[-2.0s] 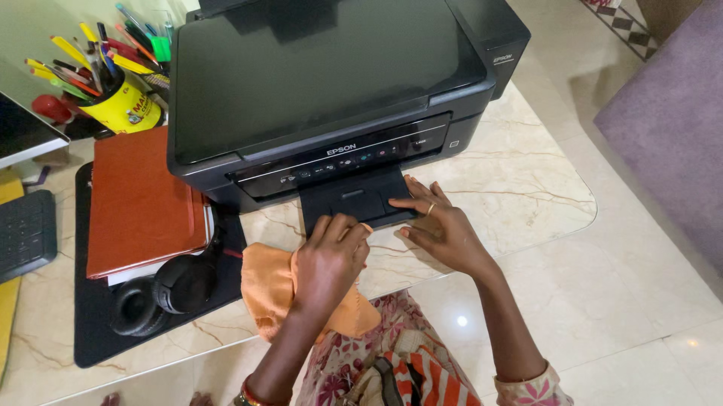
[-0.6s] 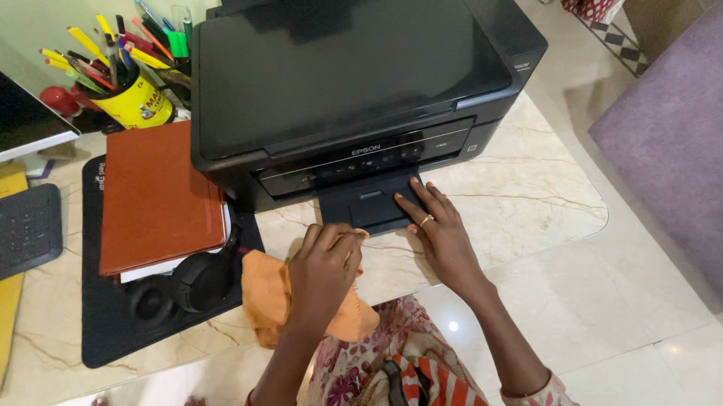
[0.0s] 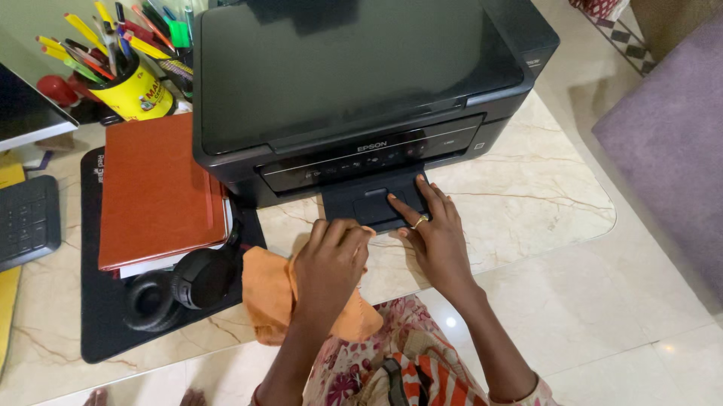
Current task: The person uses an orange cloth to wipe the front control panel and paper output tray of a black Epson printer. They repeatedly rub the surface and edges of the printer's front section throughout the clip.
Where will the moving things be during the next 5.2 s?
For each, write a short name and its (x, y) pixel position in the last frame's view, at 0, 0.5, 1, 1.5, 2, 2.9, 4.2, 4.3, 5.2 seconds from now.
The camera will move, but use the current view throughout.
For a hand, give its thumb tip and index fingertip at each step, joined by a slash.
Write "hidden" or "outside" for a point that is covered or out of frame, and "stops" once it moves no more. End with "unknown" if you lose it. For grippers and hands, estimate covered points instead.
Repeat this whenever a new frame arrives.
black printer output tray: (374, 203) (374, 203) (374, 203) (374, 203) (377, 200) (373, 192) (372, 181) stops
left hand: (362, 239)/(364, 234) (376, 237)/(379, 232) (342, 244)/(344, 240) (325, 250)/(324, 244) (339, 237)/(327, 221) (339, 218)/(333, 206) (339, 223)/(345, 198) (339, 225)/(345, 199) (344, 223)/(343, 192)
right hand: (397, 227)/(391, 196) (399, 228)/(390, 198) (402, 228)/(391, 198) (402, 227)/(391, 196) (415, 223)/(422, 184) (405, 205)/(401, 181) (403, 213)/(402, 184) (403, 213)/(402, 183) (395, 214)/(401, 184)

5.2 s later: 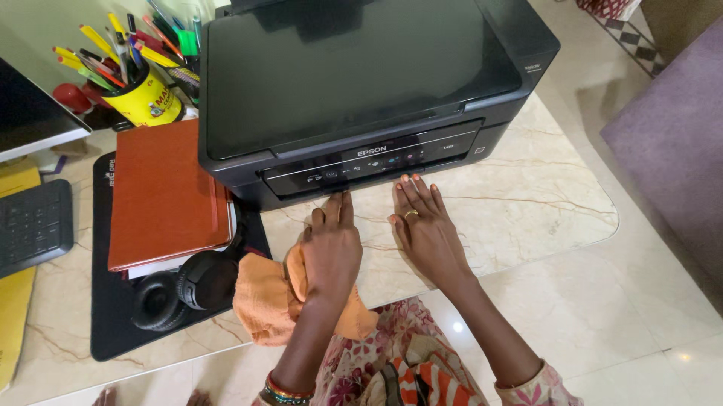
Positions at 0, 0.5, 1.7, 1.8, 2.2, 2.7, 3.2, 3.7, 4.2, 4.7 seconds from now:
orange cloth: (288, 299) (360, 265) (440, 237) (439, 237) (442, 236) (445, 234) (445, 232) (459, 232) (453, 225) (451, 227)
left hand: (344, 225)/(342, 194) (451, 185)/(439, 159) (460, 157)/(468, 134) (459, 161)/(469, 135) (463, 161)/(469, 134) (469, 158)/(480, 131) (479, 159)/(493, 133) (504, 145)/(512, 133) (491, 139)/(498, 124) (484, 157)/(495, 137)
right hand: (393, 216)/(400, 186) (428, 217)/(420, 204) (487, 160)/(516, 104) (474, 170)/(519, 106) (473, 172)/(524, 109) (471, 167)/(506, 115) (482, 169)/(491, 142) (481, 160)/(505, 119) (484, 166)/(506, 121) (494, 169)/(501, 123)

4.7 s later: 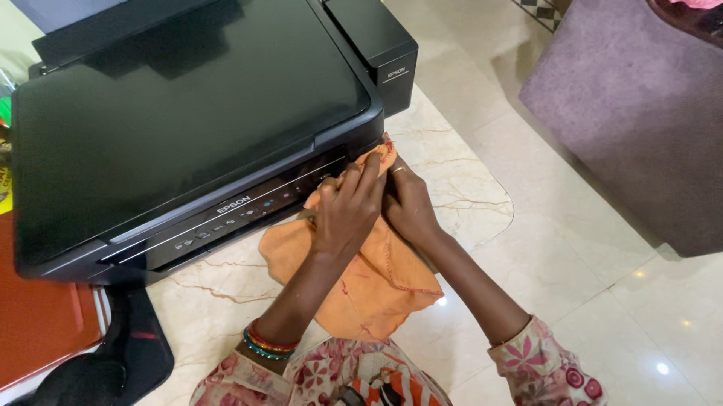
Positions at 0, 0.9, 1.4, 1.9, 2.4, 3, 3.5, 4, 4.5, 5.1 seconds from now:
orange cloth: (356, 265) (354, 269) (352, 267) (353, 270) (341, 274) (329, 281) (314, 290) (305, 296) (282, 308) (272, 315)
left hand: (371, 183)/(376, 161) (367, 194)/(366, 176) (372, 209)/(370, 178) (369, 212)/(369, 181) (342, 225)/(342, 203) (326, 231)/(332, 202) (318, 239)/(323, 208) (301, 251)/(305, 218) (279, 264)/(285, 230) (268, 271)/(274, 236)
right hand: (390, 189)/(381, 143) (397, 192)/(384, 133) (393, 183)/(381, 136) (398, 191)/(382, 142) (399, 192)/(381, 142) (372, 202)/(384, 136) (352, 222)/(368, 187) (348, 228)/(366, 181) (321, 244)/(329, 199) (314, 249)/(309, 210)

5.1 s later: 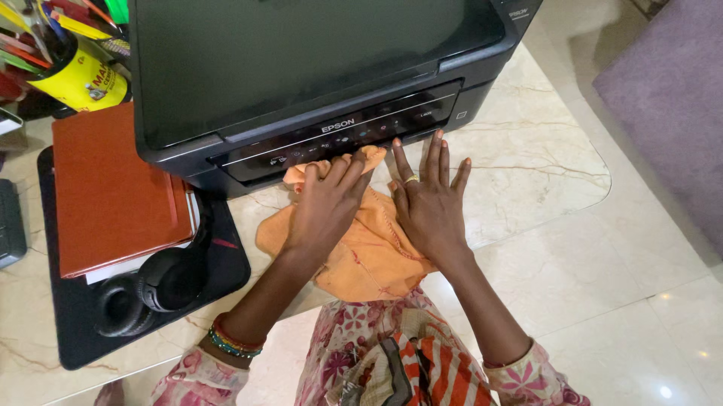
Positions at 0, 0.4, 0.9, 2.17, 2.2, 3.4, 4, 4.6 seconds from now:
orange cloth: (343, 237) (334, 241) (319, 248) (303, 261) (303, 261) (287, 268) (286, 269) (281, 267)
left hand: (346, 195)/(358, 162) (327, 205)/(338, 163) (310, 214)/(319, 177) (282, 224)/(277, 188) (281, 224)/(275, 188) (248, 227)/(232, 190) (251, 231)/(236, 198) (243, 231)/(219, 195)
right hand: (394, 182)/(397, 143) (376, 191)/(389, 144) (360, 197)/(372, 151) (348, 203)/(361, 156) (347, 203)/(361, 156) (287, 218)/(271, 170) (288, 217)/(275, 170) (290, 216)/(279, 169)

